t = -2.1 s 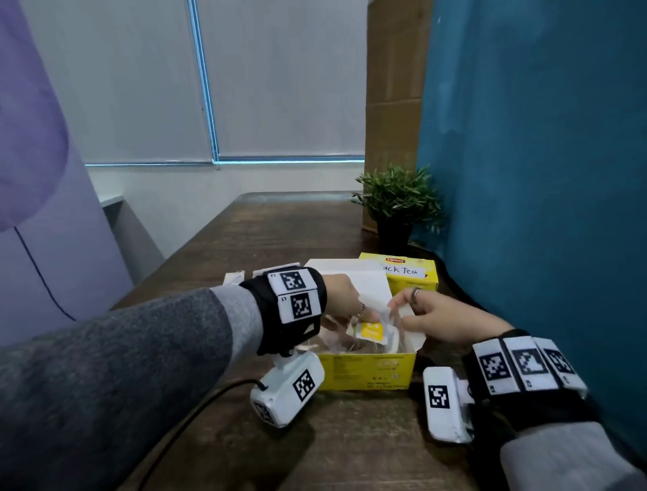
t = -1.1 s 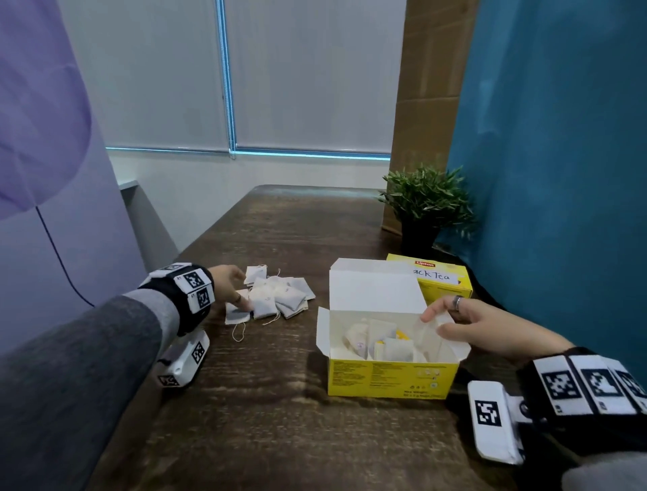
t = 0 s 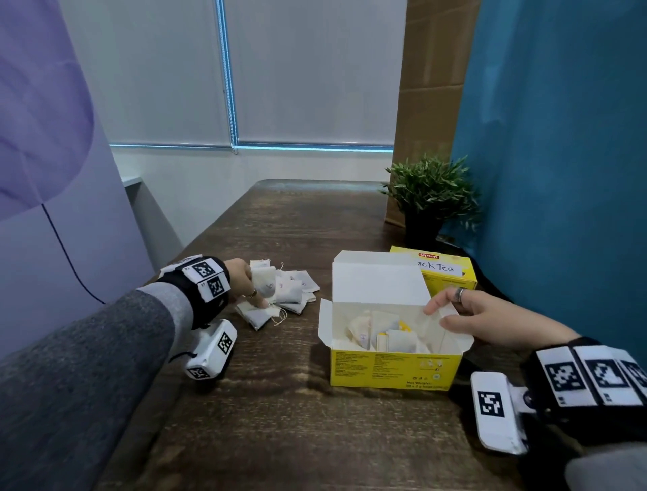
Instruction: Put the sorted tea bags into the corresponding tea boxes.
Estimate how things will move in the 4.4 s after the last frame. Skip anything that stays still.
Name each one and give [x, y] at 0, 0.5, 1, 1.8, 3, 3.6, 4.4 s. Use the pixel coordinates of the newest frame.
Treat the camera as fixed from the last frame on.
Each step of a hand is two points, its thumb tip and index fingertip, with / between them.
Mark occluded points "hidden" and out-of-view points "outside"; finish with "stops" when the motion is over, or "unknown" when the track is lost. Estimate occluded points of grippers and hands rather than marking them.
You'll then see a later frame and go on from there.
yellow Green Tea box: [391, 349] [388, 347] [391, 345] [387, 346] [382, 355] stops
bunch of white tea bags: [263, 289] [306, 243] [389, 317] [376, 331] hidden hidden hidden
bunch of white tea bags: [289, 292] [289, 292] hidden hidden [262, 305] [275, 283] [302, 289]
left hand: [266, 307]/[253, 299] [305, 259]/[302, 251] [388, 328]/[381, 312] [352, 295]/[379, 285] [268, 323]/[266, 306] [268, 295]/[267, 277] [302, 282]/[307, 288]
right hand: [437, 321]/[422, 314] [439, 321]/[423, 314] [443, 322]/[425, 314] [441, 322]/[423, 313] [424, 320]/[404, 312] stops

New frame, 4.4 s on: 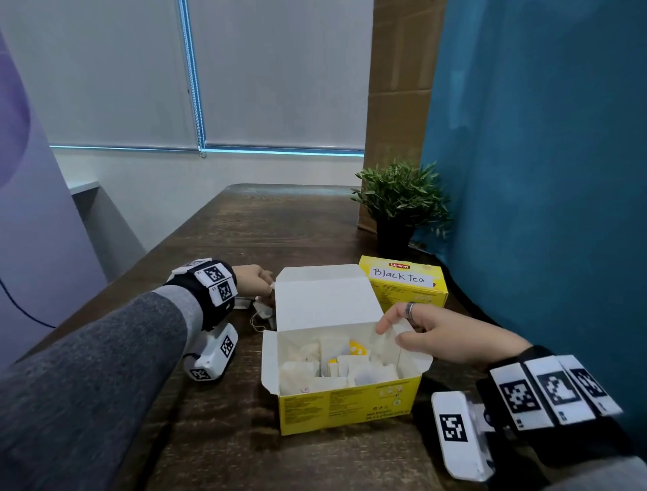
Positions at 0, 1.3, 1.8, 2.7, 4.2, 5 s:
yellow Green Tea box: [346, 385] [346, 377] [347, 373] [346, 367] [344, 367] [343, 371]
bunch of white tea bags: [263, 307] [362, 265] [353, 345] [347, 350] [353, 351] [348, 353]
left hand: [266, 298]/[270, 304] [352, 261]/[363, 254] [339, 328]/[350, 316] [311, 329]/[335, 334] [307, 348]/[321, 348] [324, 337]/[341, 323]
right hand: [394, 335]/[375, 332] [397, 336]/[378, 332] [399, 335]/[381, 333] [382, 351]/[391, 354] [385, 350]/[389, 352] [382, 346]/[386, 352]

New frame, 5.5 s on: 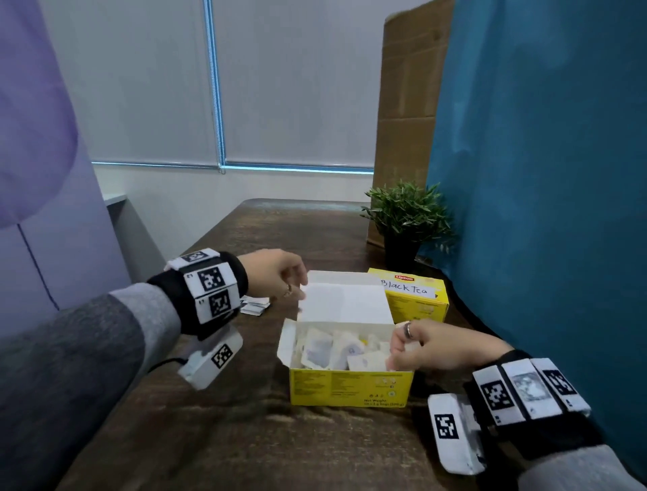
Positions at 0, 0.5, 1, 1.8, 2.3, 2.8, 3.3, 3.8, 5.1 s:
yellow Green Tea box: [350, 368] [342, 372] [347, 378] [353, 376] [352, 379] [344, 385] [336, 385] [324, 383] [313, 379]
small bunch of white tea bags: [255, 305] [255, 305] [246, 297] [256, 311] [259, 256] [359, 351] [336, 344] [326, 350] [312, 359]
left hand: [307, 296]/[306, 285] [229, 274]/[232, 270] [239, 292]/[227, 291] [265, 312]/[262, 300] [265, 248]/[250, 241] [365, 346]/[352, 332] [335, 328]/[320, 321] [312, 343]/[297, 340] [311, 363]/[318, 330]
right hand: [382, 366]/[396, 363] [369, 341]/[366, 339] [361, 330]/[363, 338] [366, 330]/[370, 337] [377, 339]/[376, 342] [381, 343]/[376, 359] [365, 352]/[377, 371] [356, 361]/[360, 371] [360, 301]/[382, 312]

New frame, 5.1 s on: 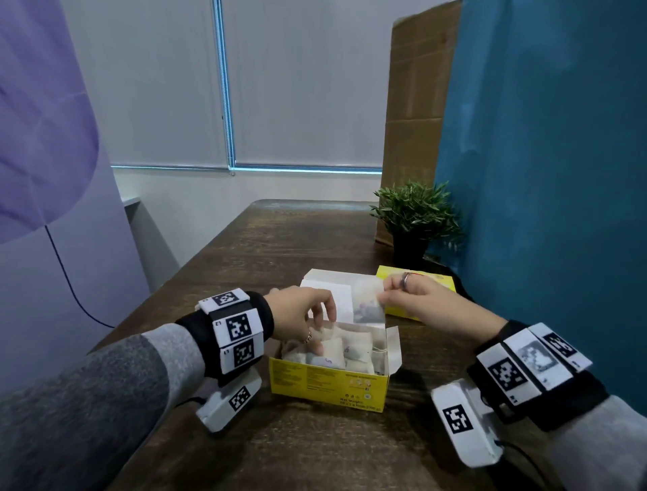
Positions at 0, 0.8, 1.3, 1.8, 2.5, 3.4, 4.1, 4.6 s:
yellow Green Tea box: [331, 368] [333, 365] [318, 367] [316, 366] [304, 356] [301, 356] [323, 289] [330, 286]
yellow Black Tea box: [417, 284] [417, 284] [417, 284] [417, 284] [417, 284] [417, 284] [416, 296] [404, 291]
small bunch of white tea bags: [332, 347] [311, 350] [311, 350] [311, 350] hidden hidden hidden hidden
left hand: [328, 353]/[334, 322] [288, 324]/[289, 305] [278, 320]/[288, 309] [274, 321]/[283, 309] [269, 319]/[291, 314] [280, 369]/[297, 318] [304, 297]/[308, 264] [310, 295]/[307, 258]
right hand: [374, 295]/[396, 304] [385, 341]/[389, 327] [362, 328]/[363, 309] [359, 322]/[357, 298] [339, 339]/[327, 311] [323, 363]/[321, 318] [433, 313]/[422, 268] [422, 311]/[409, 263]

